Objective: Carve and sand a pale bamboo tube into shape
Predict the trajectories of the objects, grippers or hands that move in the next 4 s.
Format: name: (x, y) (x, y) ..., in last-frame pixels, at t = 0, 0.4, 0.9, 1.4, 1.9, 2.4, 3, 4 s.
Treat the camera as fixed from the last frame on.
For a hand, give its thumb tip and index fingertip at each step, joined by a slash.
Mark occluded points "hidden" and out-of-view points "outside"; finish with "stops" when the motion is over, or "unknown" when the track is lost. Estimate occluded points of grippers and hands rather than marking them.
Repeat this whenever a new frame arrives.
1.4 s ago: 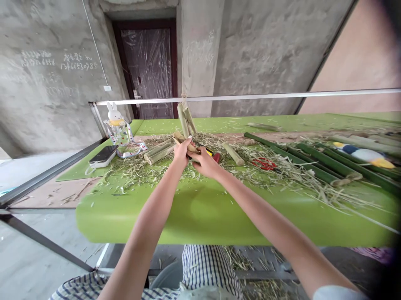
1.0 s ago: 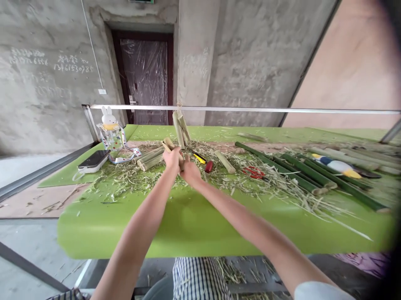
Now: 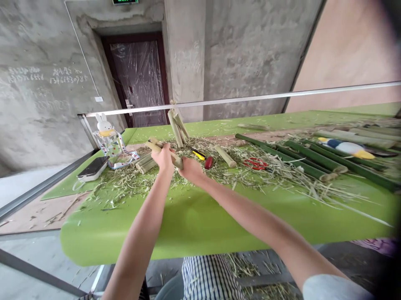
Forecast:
pale bamboo tube: (169, 155) (171, 160) (174, 166) (174, 155) (178, 150) stops
black and tan sandpaper sheet: (159, 150) (160, 146) (157, 149) (164, 150) (163, 146) (165, 147) (164, 145) (166, 141)
left hand: (170, 144)/(164, 145) (170, 149)/(164, 148) (168, 145)/(165, 147) (163, 138)/(163, 141) (166, 144)/(165, 140) (168, 146)/(165, 146) (167, 147)/(169, 139) (166, 142)/(170, 136)
right hand: (180, 171)/(180, 169) (177, 184)/(180, 180) (183, 190)/(181, 184) (183, 169)/(184, 164) (191, 165)/(191, 159) (192, 165)/(191, 160) (189, 165)/(191, 160) (185, 165)/(187, 159)

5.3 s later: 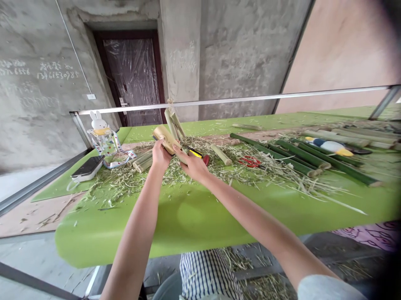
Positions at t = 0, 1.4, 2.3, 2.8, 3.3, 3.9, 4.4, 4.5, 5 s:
pale bamboo tube: (172, 146) (176, 163) (178, 161) (186, 161) (195, 154) (242, 136) (226, 141) (225, 141) (217, 137)
black and tan sandpaper sheet: (165, 139) (165, 142) (174, 148) (186, 158) (191, 156) (161, 146) (168, 146) (169, 146) (191, 164)
left hand: (166, 139)/(170, 137) (176, 147)/(173, 146) (186, 160)/(184, 153) (193, 173)/(193, 167) (189, 166)/(184, 157) (168, 154)/(161, 148) (172, 153)/(165, 147) (173, 152)/(165, 147) (194, 155)/(183, 138)
right hand: (181, 162)/(175, 147) (174, 178)/(173, 178) (178, 184)/(178, 179) (196, 159)/(192, 138) unknown

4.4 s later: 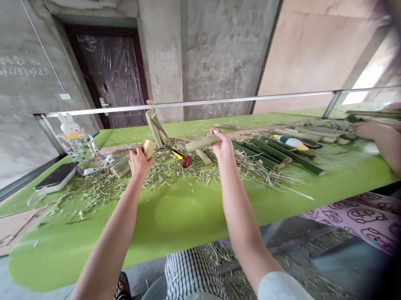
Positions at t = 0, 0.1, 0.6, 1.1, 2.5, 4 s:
pale bamboo tube: (203, 142) (201, 143) (195, 139) (163, 148) (133, 148) (150, 150)
black and tan sandpaper sheet: (147, 150) (148, 150) (169, 167) (168, 175) (173, 160) (165, 157)
left hand: (152, 157)/(144, 151) (152, 156)/(144, 151) (173, 158)/(162, 142) (150, 129)/(138, 124) (115, 148)/(113, 148) (127, 149)/(131, 151)
right hand: (216, 132)/(221, 132) (213, 133)/(218, 133) (208, 133)/(209, 137) unknown

